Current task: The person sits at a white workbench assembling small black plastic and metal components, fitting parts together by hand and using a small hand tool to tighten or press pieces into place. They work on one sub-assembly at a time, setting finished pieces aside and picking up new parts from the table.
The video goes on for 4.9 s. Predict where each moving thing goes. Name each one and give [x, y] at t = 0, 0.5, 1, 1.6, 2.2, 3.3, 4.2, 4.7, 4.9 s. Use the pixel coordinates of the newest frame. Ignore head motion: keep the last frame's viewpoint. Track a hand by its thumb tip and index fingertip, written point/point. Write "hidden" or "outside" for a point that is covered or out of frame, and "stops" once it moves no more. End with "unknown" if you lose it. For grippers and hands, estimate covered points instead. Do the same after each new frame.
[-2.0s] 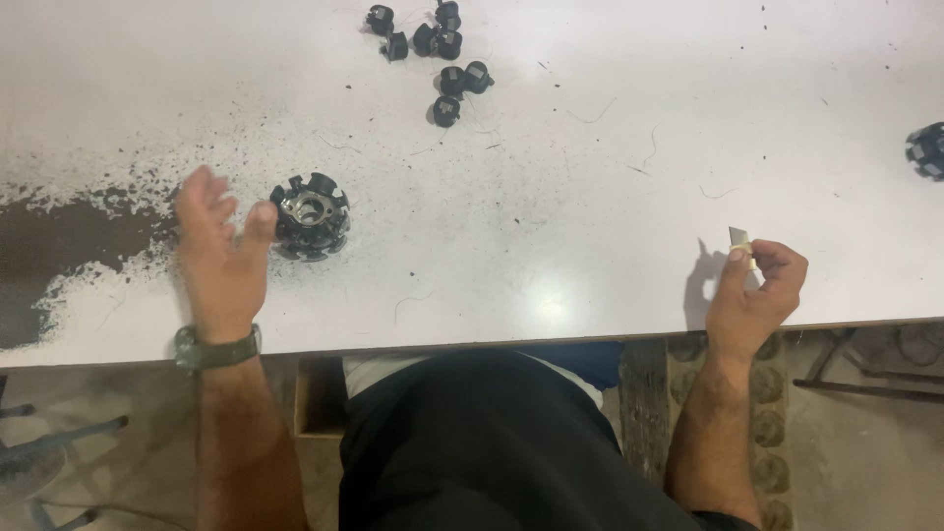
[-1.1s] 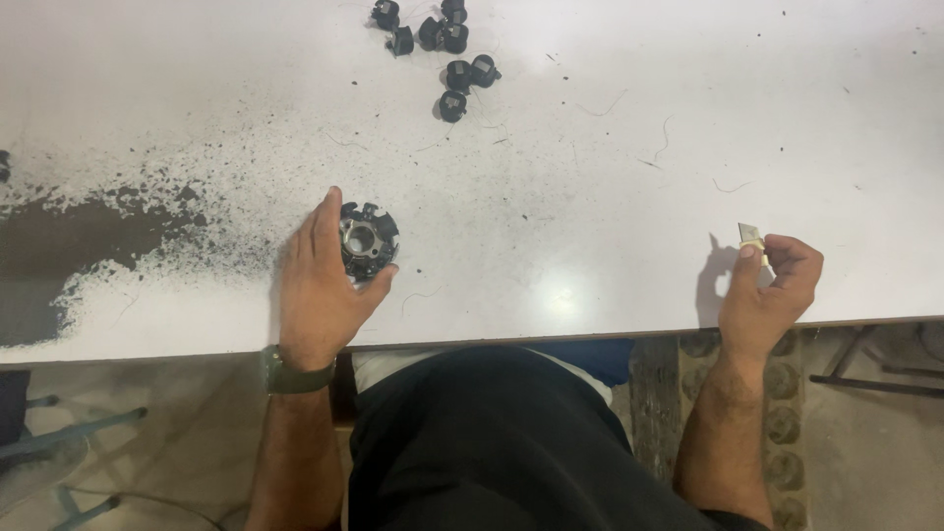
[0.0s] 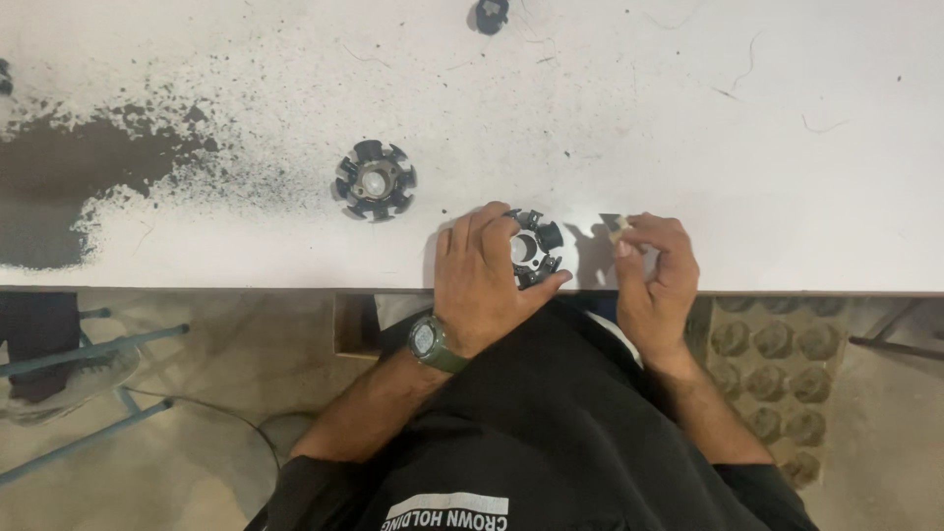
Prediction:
small blade with tape-wrapped grip: [618, 230] [563, 230] [562, 241] [586, 263] [567, 276] [564, 278] [555, 270] [560, 259] [564, 254]
black stator core with metal hub: [525, 248] [528, 252] [527, 257] [547, 266] [533, 266] [532, 261] [525, 259] stops
left hand: [562, 276]/[514, 219] [537, 255]/[519, 243] [506, 272]/[502, 257] [541, 283]/[546, 257] [538, 278]/[536, 249] [536, 263]/[527, 259] [532, 261]/[520, 257] [525, 263]/[510, 242] [519, 256]/[511, 243]
right hand: [626, 246]/[633, 235] [565, 244]/[574, 234] [559, 250]/[569, 240] [579, 268]/[595, 253] [560, 282]/[571, 269] [557, 278]/[566, 268] [552, 275]/[554, 262] [553, 260]/[562, 248] [559, 258]/[565, 246]

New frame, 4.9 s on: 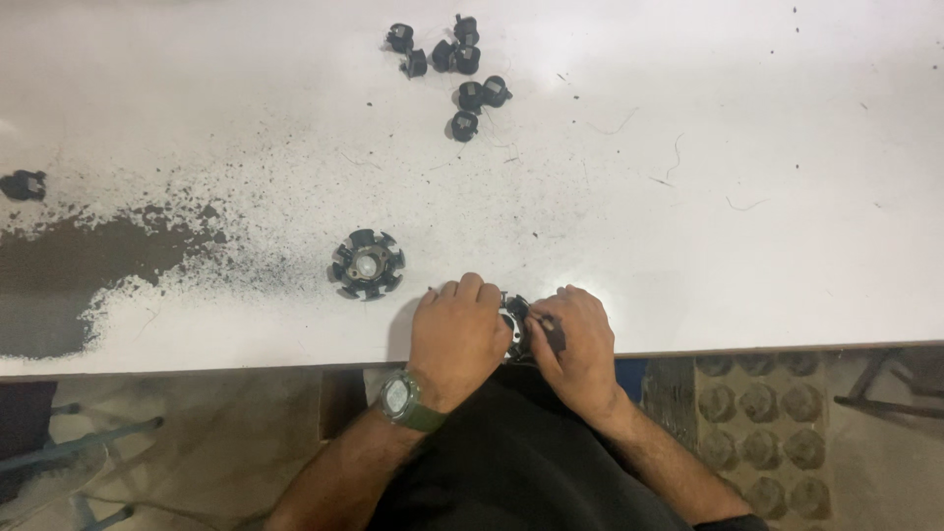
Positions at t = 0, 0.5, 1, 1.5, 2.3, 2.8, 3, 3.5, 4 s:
small blade with tape-wrapped grip: [537, 317] [542, 317] [538, 323] [539, 329] [528, 340] [525, 343] [524, 340] [572, 322] [693, 280]
black stator core with metal hub: [501, 326] [505, 328] [503, 326] [505, 331] [508, 336] [507, 338] [506, 338] [545, 317] [714, 245]
black stator core with metal hub: [366, 264] [366, 264] [366, 264] [366, 264] [366, 264] [366, 264] [366, 264] [366, 264] [404, 262]
left hand: [496, 323]/[488, 310] [499, 317]/[500, 302] [489, 321]/[489, 309] [491, 322]/[492, 313] [493, 328]/[493, 316] [486, 335]/[483, 324] [484, 334]/[483, 321] [420, 314]/[419, 310] [440, 277]/[378, 214]
right hand: [532, 321]/[536, 310] [532, 320]/[538, 306] [530, 325]/[539, 314] [529, 329]/[537, 318] [524, 342]/[531, 331] [520, 345]/[527, 336] [518, 344]/[523, 334] [560, 319]/[565, 308] [682, 282]/[699, 275]

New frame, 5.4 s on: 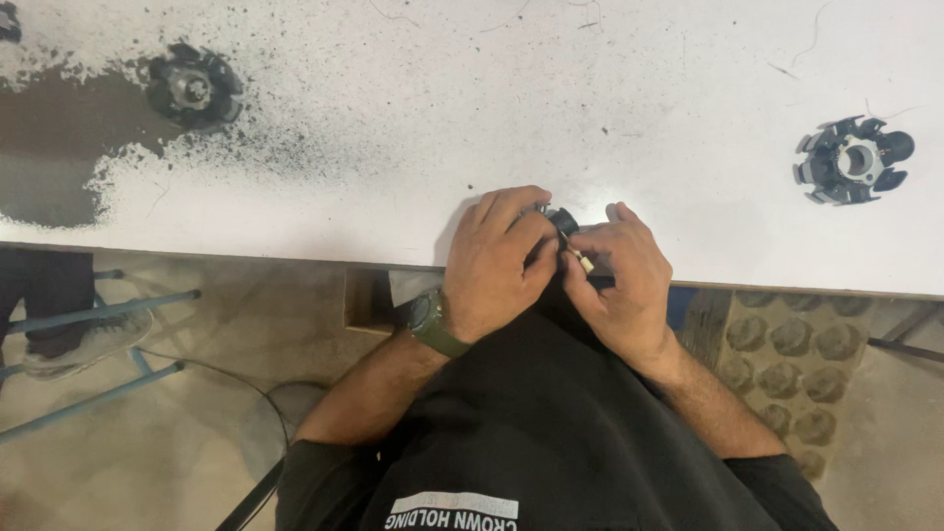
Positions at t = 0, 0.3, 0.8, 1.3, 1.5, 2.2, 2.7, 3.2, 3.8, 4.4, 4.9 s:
small blade with tape-wrapped grip: [578, 255] [584, 255] [573, 249] [592, 236] [588, 239] [590, 237] [591, 236] [582, 257] [578, 262] [574, 256] [641, 220]
black stator core with metal hub: [544, 240] [545, 239] [546, 236] [545, 243] [543, 244] [546, 242] [546, 242] [551, 249] [553, 249] [552, 249] [611, 219]
left hand: [550, 246]/[544, 237] [542, 242]/[535, 233] [539, 242]/[537, 233] [550, 245]/[535, 218] [544, 244]/[537, 218] [544, 230]/[535, 215] [531, 236]/[536, 217] [536, 236]/[537, 225] [536, 236]/[535, 227] [532, 246]/[533, 233] [411, 152]/[375, 119]
right hand: [568, 254]/[577, 241] [570, 256]/[586, 243] [571, 255]/[578, 244] [584, 235]/[597, 225] [576, 236]/[588, 224] [577, 232]/[590, 222] [579, 234]/[593, 224] [575, 252]/[584, 243] [572, 258]/[582, 254] [565, 256]/[573, 247] [631, 220]/[643, 213]

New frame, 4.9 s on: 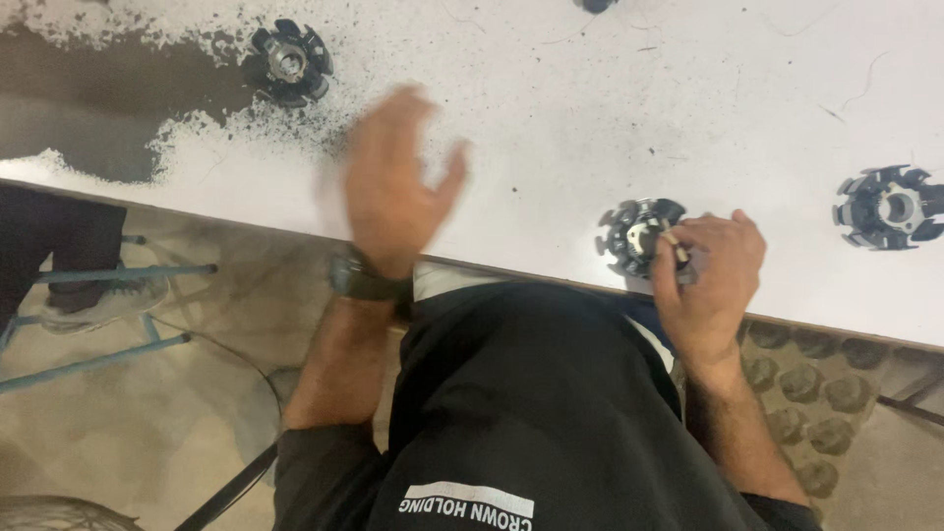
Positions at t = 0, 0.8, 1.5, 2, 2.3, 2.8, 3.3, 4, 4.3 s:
small blade with tape-wrapped grip: [674, 243] [847, 219] [859, 229] [642, 238] [651, 245] [623, 235] [619, 248] [637, 264] [623, 275]
black stator core with metal hub: [645, 239] [812, 211] [821, 207] stops
black stator core with metal hub: [286, 63] [449, 171] [579, 255] [586, 258] [591, 257] [583, 249] [576, 249] [592, 250] [584, 248]
left hand: [457, 151]/[428, 115] [427, 227]/[427, 125] [594, 303]/[591, 221] [607, 307]/[587, 234] [600, 282]/[579, 241] [592, 268]/[583, 243] [524, 261]/[524, 245] [584, 266]/[606, 239] [587, 255]/[588, 233]
right hand: [663, 242]/[677, 237] [836, 218]/[857, 218] [842, 229]/[865, 226] [632, 263]/[641, 249] [648, 262]/[662, 247] [612, 240]/[633, 221] [607, 248]/[625, 234] [625, 263]/[648, 247] [611, 275]/[628, 259]

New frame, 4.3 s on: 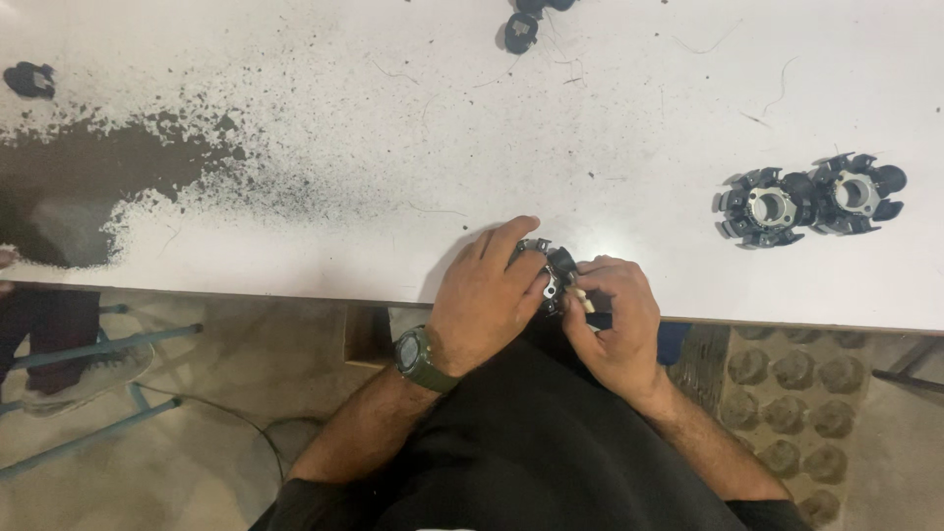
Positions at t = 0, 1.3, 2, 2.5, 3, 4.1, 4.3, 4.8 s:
small blade with tape-wrapped grip: [581, 296] [574, 295] [579, 294] [593, 298] [577, 277] [583, 276] [585, 273] [570, 289]
left hand: [545, 282]/[542, 261] [550, 288]/[542, 277] [536, 279]/[533, 274] [531, 271]/[515, 255] [536, 270]/[529, 254] [524, 272]/[525, 261] [534, 281]/[536, 266] [529, 272]/[529, 257]
right hand: [572, 297]/[583, 282] [566, 294]/[576, 281] [570, 296]/[577, 286] [581, 293]/[594, 285] [570, 276]/[580, 267] [570, 271]/[584, 262] [570, 269]/[581, 260] [561, 288]/[568, 280]

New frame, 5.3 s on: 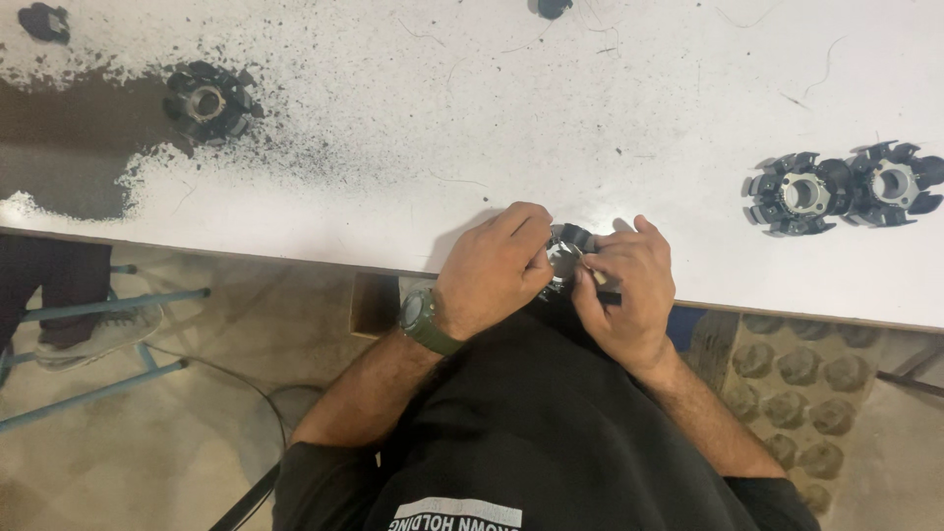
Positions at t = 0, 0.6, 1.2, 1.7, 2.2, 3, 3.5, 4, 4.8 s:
small blade with tape-wrapped grip: [590, 270] [579, 270] [637, 140] [637, 140] [637, 140] [637, 140] [637, 140] [637, 140] [667, 182]
black stator core with metal hub: [891, 183] [891, 183] [891, 183] [891, 183] [891, 183] [884, 194] outside hidden hidden
black stator core with metal hub: [797, 195] [797, 195] [797, 195] [797, 195] [797, 195] [927, 175] outside hidden hidden
black stator core with metal hub: [562, 263] [563, 261] [556, 263] [843, 189] [782, 208] [917, 194] outside hidden hidden
black stator core with metal hub: [208, 102] [208, 102] [208, 102] [208, 102] [208, 102] [208, 102] [208, 102] [208, 102] [531, 208]
left hand: [539, 250]/[546, 229] [538, 251]/[544, 234] [381, 187]/[377, 176] [400, 239]/[396, 228] [399, 235]/[397, 227] [386, 229]/[383, 226] [381, 203]/[375, 196] [356, 164]/[301, 129] [530, 252]/[547, 137]
right hand: [579, 268]/[588, 259] [575, 269]/[581, 258] [532, 311]/[558, 276] [770, 209]/[829, 195] [693, 223]/[771, 215] [826, 194]/[906, 191] outside [821, 137]/[869, 106] [667, 196]/[687, 179]

